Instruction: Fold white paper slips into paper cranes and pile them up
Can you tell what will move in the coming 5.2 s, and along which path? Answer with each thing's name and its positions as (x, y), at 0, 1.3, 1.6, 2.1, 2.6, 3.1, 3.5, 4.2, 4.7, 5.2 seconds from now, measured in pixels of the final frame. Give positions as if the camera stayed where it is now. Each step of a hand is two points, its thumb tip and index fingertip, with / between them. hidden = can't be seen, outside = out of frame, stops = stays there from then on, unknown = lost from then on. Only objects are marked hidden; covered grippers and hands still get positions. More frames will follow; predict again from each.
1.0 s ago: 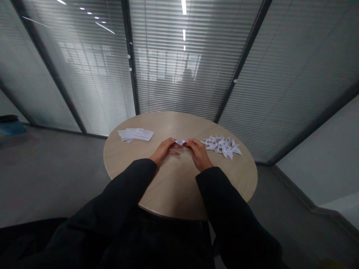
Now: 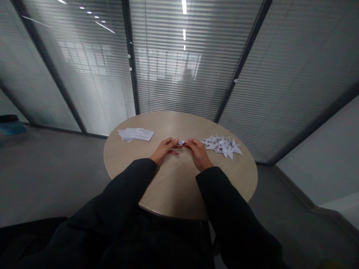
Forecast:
left hand: (179, 140)/(178, 144) (177, 139)/(175, 143) (175, 139)/(174, 143) (176, 138)/(174, 142) (177, 138)/(177, 144) (182, 147)/(180, 147) (181, 146)/(180, 146) (180, 144)/(177, 144) stops
right hand: (185, 141)/(185, 143) (193, 137)/(192, 140) (194, 137)/(193, 140) (194, 136)/(195, 138) (190, 137)/(190, 140) (189, 138)/(189, 141) (189, 139)/(189, 142) (187, 139)/(186, 140) (186, 141)/(186, 144) (187, 145)/(185, 146)

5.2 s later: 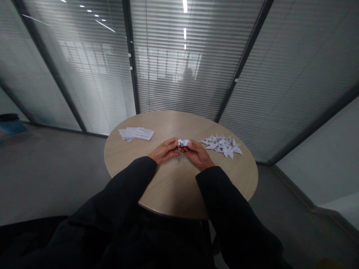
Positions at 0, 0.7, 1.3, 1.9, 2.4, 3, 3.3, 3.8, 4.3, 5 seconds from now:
white paper crane: (183, 143) (179, 145) (179, 146) (183, 140) (184, 140) (183, 140) (180, 138) (176, 141) (176, 144) (175, 147)
left hand: (181, 142)/(180, 144) (179, 140)/(177, 145) (178, 139)/(175, 145) (176, 138)/(173, 143) (177, 141)/(172, 144) (176, 139)/(174, 141) (169, 130)/(174, 136) (175, 138)/(176, 139) (179, 143)/(177, 144) (176, 140)/(174, 143)
right hand: (187, 144)/(185, 146) (181, 148)/(180, 149) (179, 154)/(176, 149) (187, 147)/(187, 146) (190, 146)/(189, 147) (189, 146)/(188, 147) (182, 145)/(183, 143) (180, 147)/(180, 144) (177, 149)/(177, 147) (176, 150)/(175, 150)

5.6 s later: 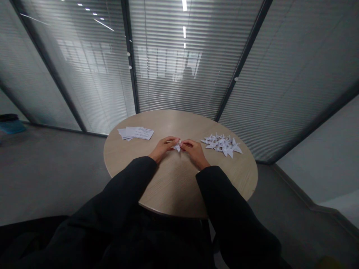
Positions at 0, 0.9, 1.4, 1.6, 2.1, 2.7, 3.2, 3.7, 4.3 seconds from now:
left hand: (179, 141)/(179, 140) (181, 145)/(179, 146) (181, 146)/(180, 148) (181, 147)/(180, 148) (180, 146)/(179, 147) (180, 144)/(179, 146) (178, 141)/(177, 142) stops

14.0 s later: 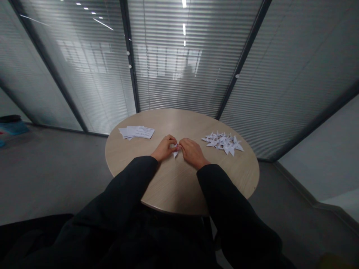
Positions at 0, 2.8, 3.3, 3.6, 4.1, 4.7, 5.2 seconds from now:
white paper crane: (176, 151) hidden hidden (236, 151) stops
left hand: (179, 148)/(177, 148) (174, 142)/(176, 138) (174, 142)/(175, 137) (172, 142)/(173, 138) (177, 147)/(175, 140) (176, 147)/(174, 141) unknown

